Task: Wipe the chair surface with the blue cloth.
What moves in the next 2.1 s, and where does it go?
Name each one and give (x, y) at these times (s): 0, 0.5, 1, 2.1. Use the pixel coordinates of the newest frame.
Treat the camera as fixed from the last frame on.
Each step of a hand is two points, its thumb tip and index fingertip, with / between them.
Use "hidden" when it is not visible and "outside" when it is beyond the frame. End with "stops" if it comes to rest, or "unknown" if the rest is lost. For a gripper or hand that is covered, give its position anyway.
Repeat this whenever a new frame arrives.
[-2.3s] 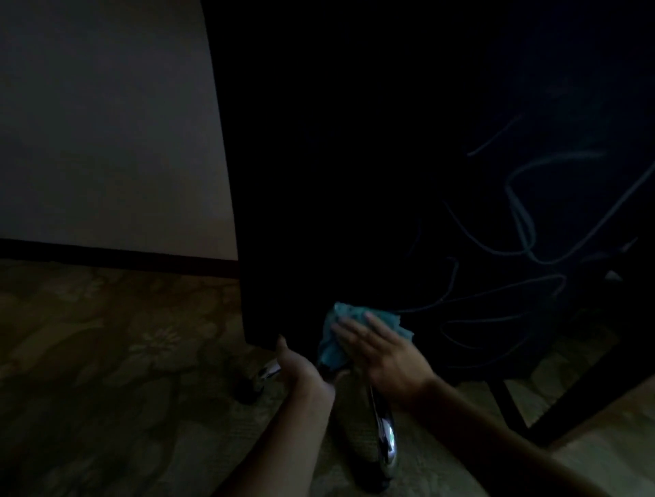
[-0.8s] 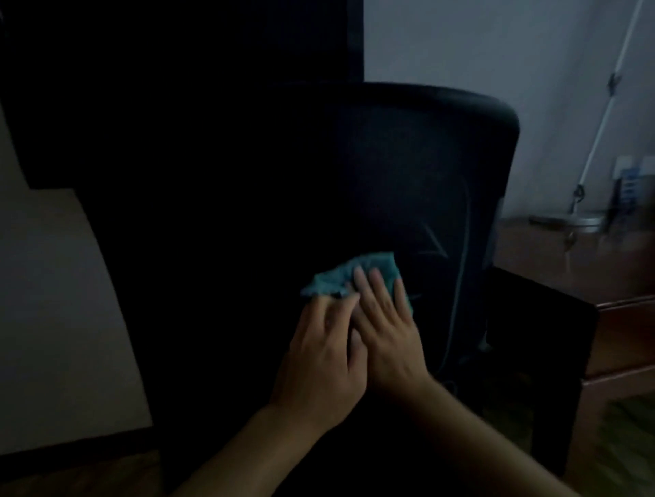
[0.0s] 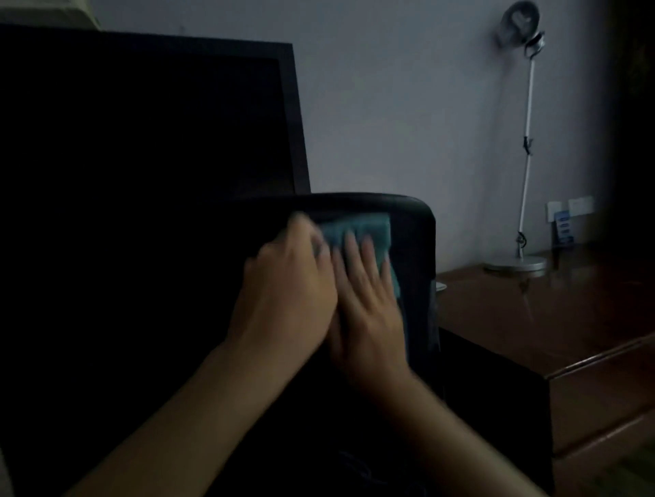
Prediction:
blue cloth: (360, 246) (421, 256) (424, 273) (413, 399)
left hand: (329, 248)/(324, 252) (397, 262)/(395, 252) (435, 225)/(418, 188) (384, 232)/(346, 199)
right hand: (329, 298)/(342, 250) (382, 303)/(401, 263) (423, 284)/(434, 260) (416, 402)/(430, 382)

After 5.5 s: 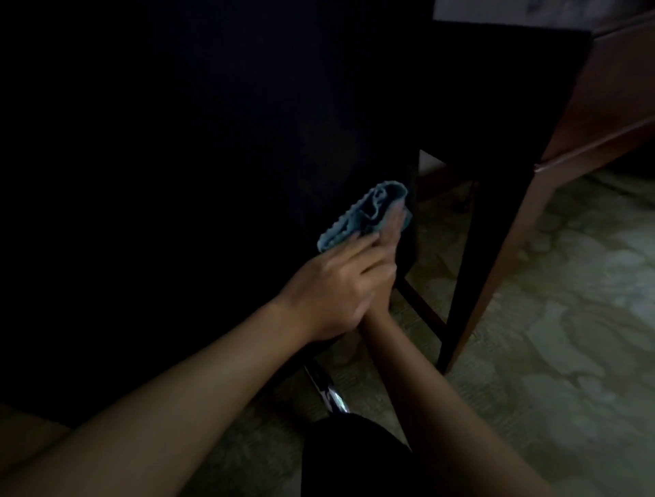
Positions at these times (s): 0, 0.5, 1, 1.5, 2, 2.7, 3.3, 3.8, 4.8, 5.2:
blue cloth: hidden (338, 275) (368, 274) (310, 284) (308, 264) (327, 333) (269, 272) (166, 169) (231, 181) (201, 311)

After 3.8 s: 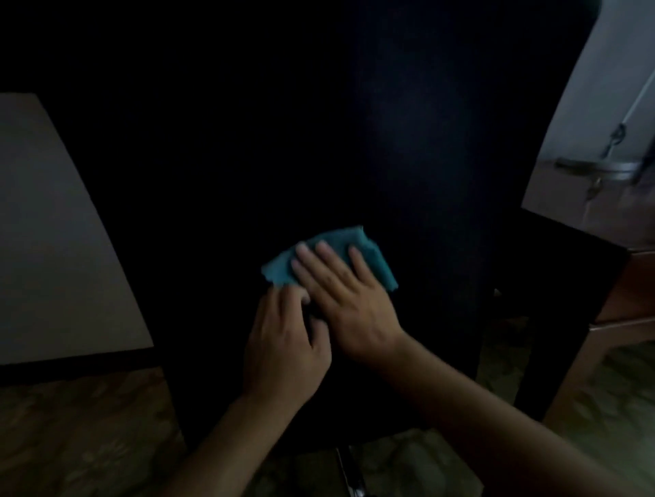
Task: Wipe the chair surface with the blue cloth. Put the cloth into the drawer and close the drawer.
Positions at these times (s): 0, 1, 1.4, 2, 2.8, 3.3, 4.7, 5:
blue cloth: (330, 263) (362, 280) (308, 359) (306, 392) outside outside (558, 172) (565, 177)
left hand: (315, 317)/(306, 305) (338, 316)/(337, 297) (273, 373)/(259, 352) (254, 356)/(253, 352) unknown
right hand: (312, 296)/(298, 255) (320, 315)/(343, 265) (286, 426)/(277, 371) (276, 401)/(266, 367) unknown

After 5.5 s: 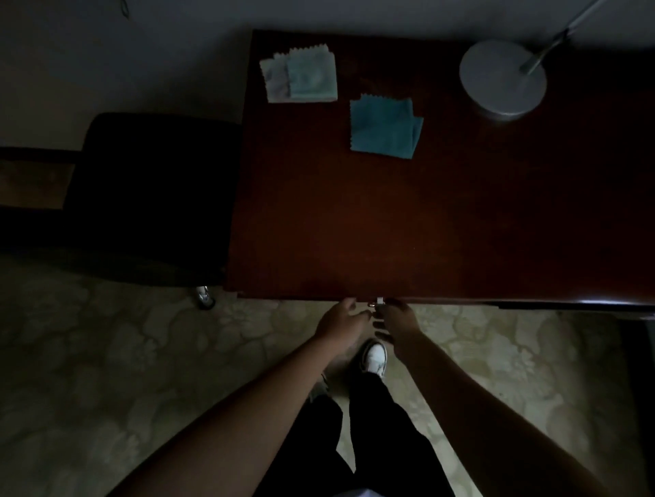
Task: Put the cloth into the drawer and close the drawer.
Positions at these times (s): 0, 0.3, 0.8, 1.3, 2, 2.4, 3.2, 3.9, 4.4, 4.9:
blue cloth: (384, 127) (384, 127) (384, 127) (384, 127) (384, 127) (384, 126) (377, 203) (311, 357) (306, 349) (306, 349)
wooden desk drawer: (372, 300) (370, 299) (378, 313) (373, 339) (372, 354) stops
left hand: (369, 309)/(356, 295) (357, 309)/(360, 296) (353, 320)/(349, 309) (363, 361)/(341, 368) (383, 222)/(382, 226) (367, 133)/(341, 133) (386, 208)/(382, 191) (306, 365)/(282, 344) (327, 254)/(330, 249) (339, 107)/(318, 84)
right hand: (378, 311)/(375, 305) (378, 302)/(373, 309) (392, 316)/(397, 296) (392, 364)/(399, 371) (424, 240)/(414, 236) (411, 148)/(419, 144) (403, 192)/(408, 196) (348, 381)/(343, 354) (367, 292)/(356, 285) (350, 141)/(350, 129)

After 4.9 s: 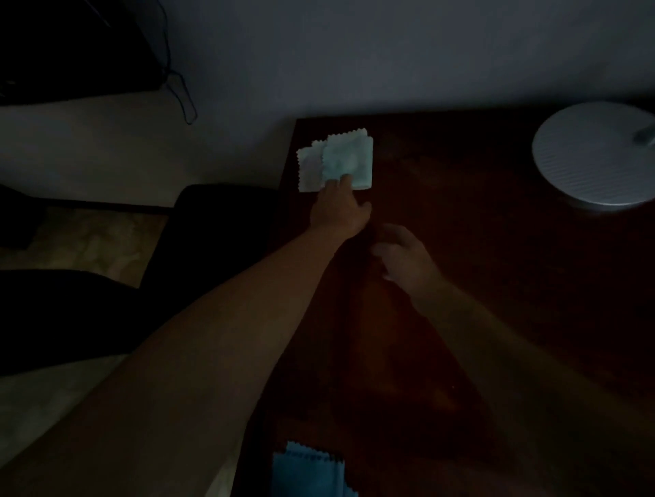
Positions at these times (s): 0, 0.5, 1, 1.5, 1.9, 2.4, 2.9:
stack of pale cloths: (337, 162) (339, 166) (390, 313) (397, 495) outside outside hidden
wooden desk drawer: (394, 474) (394, 474) (394, 474) (394, 474) (394, 474) outside (394, 470)
left hand: (367, 202)/(348, 177) (354, 171)/(347, 173) (377, 337)/(389, 326) (351, 487)/(351, 443) outside outside (324, 432)/(353, 441)
right hand: (372, 246)/(378, 228) (384, 223)/(384, 229) (392, 325)/(382, 324) outside outside outside (431, 474)/(419, 478)

